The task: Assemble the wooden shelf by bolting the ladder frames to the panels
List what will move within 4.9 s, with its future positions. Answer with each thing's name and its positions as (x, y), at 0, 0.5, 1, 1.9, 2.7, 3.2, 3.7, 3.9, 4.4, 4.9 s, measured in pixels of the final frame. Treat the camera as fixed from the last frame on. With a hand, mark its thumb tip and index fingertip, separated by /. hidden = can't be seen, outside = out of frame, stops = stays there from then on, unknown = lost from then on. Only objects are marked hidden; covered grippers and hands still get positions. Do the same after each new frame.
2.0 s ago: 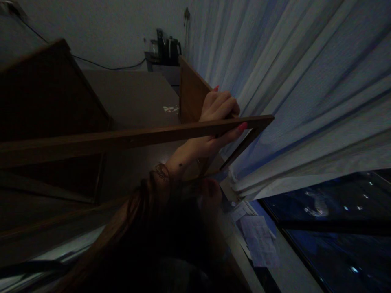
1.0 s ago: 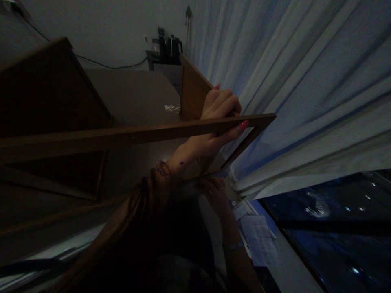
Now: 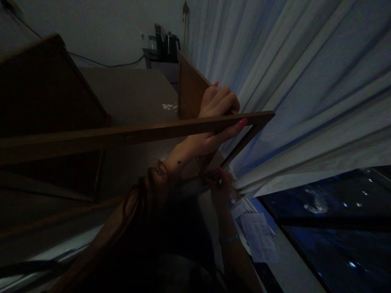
small metal hex key: (218, 181) (216, 181) (213, 184) (210, 189) (212, 181) (210, 188) hidden hidden hidden hidden
right hand: (208, 178)/(215, 168) (207, 180)/(215, 168) (208, 181)/(209, 182) (204, 181)/(208, 178) (220, 174)/(221, 172) (206, 182)/(206, 183) (205, 176)/(199, 183) (208, 176)/(200, 185) (200, 180)/(205, 183) (208, 178)/(203, 185)

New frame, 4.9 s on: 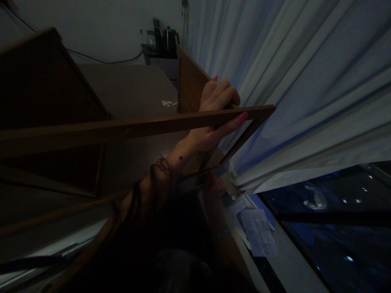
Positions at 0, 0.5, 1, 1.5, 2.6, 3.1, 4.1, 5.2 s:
right hand: (209, 175)/(204, 182) (214, 172)/(207, 179) (209, 176)/(213, 172) (207, 177)/(205, 178) (202, 182)/(199, 180) (212, 172)/(218, 165) (207, 176)/(207, 180) (209, 179)/(205, 178)

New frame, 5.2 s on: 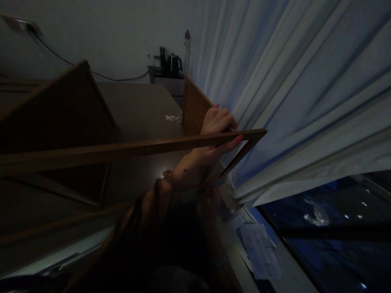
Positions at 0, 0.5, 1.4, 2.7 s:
right hand: (209, 190)/(205, 189) (206, 188)/(208, 192) (206, 189)/(203, 195) (207, 191)/(199, 198)

